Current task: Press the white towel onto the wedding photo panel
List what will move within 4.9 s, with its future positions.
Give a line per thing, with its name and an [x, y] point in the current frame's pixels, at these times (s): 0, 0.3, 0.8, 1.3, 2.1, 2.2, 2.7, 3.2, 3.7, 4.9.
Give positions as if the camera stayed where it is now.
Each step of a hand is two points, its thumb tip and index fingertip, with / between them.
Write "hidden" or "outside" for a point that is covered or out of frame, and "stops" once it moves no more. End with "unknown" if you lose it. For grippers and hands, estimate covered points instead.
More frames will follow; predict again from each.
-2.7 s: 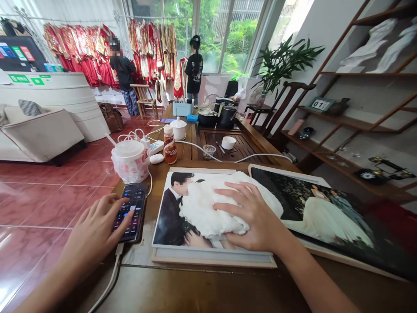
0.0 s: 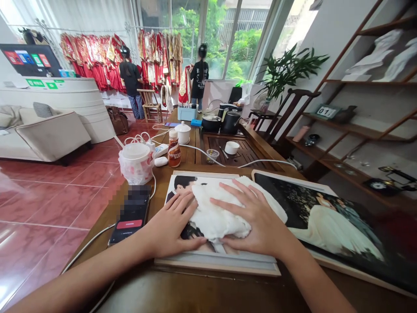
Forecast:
white towel: [235, 207] [243, 202] [235, 202] [234, 201] [225, 208] [223, 210] [222, 210] [221, 213] [221, 213] [233, 200]
left hand: [206, 243]/[207, 204] [202, 239]/[198, 194] [201, 240]/[194, 195] [199, 238]/[193, 195] [196, 235]/[194, 197] [196, 236]/[194, 197] [197, 236]/[195, 199] [197, 236]/[196, 201] [197, 236]/[196, 202] [197, 234]/[195, 195]
right hand: [225, 236]/[213, 201] [228, 222]/[221, 192] [226, 225]/[214, 201] [226, 223]/[215, 202] [221, 234]/[208, 210] [222, 236]/[206, 212] [222, 237]/[206, 212] [224, 240]/[205, 213] [224, 242]/[204, 215] [225, 225]/[217, 206]

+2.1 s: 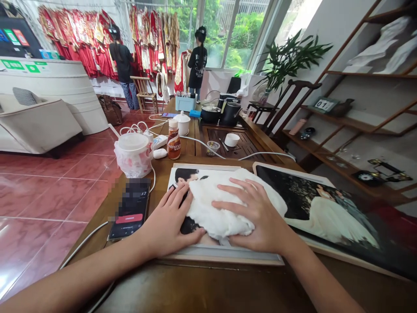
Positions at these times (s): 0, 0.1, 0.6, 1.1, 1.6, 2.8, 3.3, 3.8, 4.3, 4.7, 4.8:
white towel: [233, 203] [230, 205] [230, 204] [229, 208] [229, 208] [241, 194] [238, 194] [240, 194] [236, 195] stops
right hand: [229, 229]/[215, 205] [229, 231]/[213, 206] [229, 232]/[213, 207] [232, 235]/[212, 208] [232, 237]/[211, 210] [233, 219]/[225, 200] [232, 221]/[224, 201] [233, 219]/[227, 200] [230, 224]/[226, 207] stops

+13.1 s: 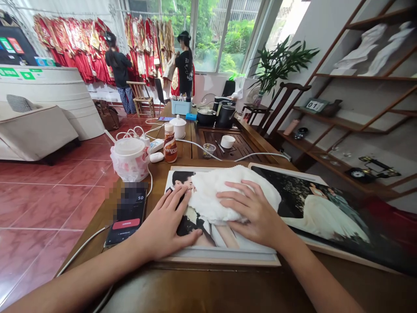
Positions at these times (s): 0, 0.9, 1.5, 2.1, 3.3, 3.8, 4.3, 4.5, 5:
white towel: [233, 196] [227, 200] [230, 197] [230, 197] [223, 203] [227, 199] [232, 195] [221, 208] [222, 207]
right hand: [225, 219]/[221, 209] [223, 227]/[218, 217] [229, 225]/[225, 216] [229, 225]/[225, 217] [223, 236]/[216, 225] [224, 230]/[218, 220] [227, 223]/[223, 214] [225, 239]/[216, 228] [226, 239]/[217, 229]

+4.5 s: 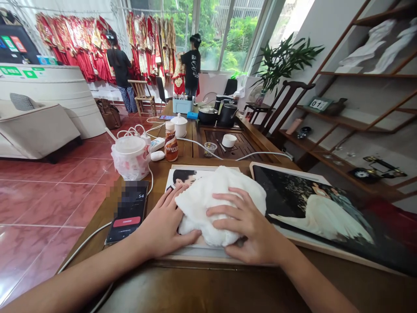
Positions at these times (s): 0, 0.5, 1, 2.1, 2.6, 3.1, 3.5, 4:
white towel: [222, 206] [223, 205] [223, 204] [226, 199] [227, 197] [229, 195] [223, 202] [224, 201]
right hand: [225, 237]/[217, 227] [226, 237]/[217, 227] [222, 236]/[215, 226] [220, 226]/[215, 215] [220, 223]/[214, 211] [224, 223]/[217, 212] [224, 232]/[216, 221] [229, 232]/[218, 221]

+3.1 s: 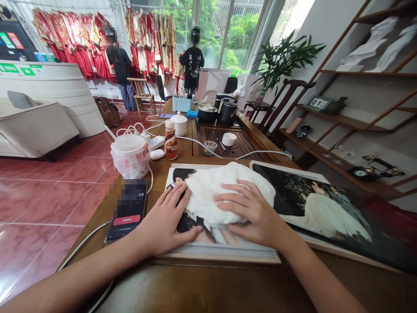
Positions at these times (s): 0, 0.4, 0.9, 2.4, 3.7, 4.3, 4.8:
white towel: [229, 194] [224, 201] [224, 200] [228, 197] [223, 204] [227, 198] [226, 200]
right hand: [225, 222]/[218, 211] [225, 231]/[216, 220] [230, 231]/[219, 220] [230, 230]/[222, 219] [230, 237]/[219, 226] [230, 231]/[221, 222] [229, 231]/[220, 221]

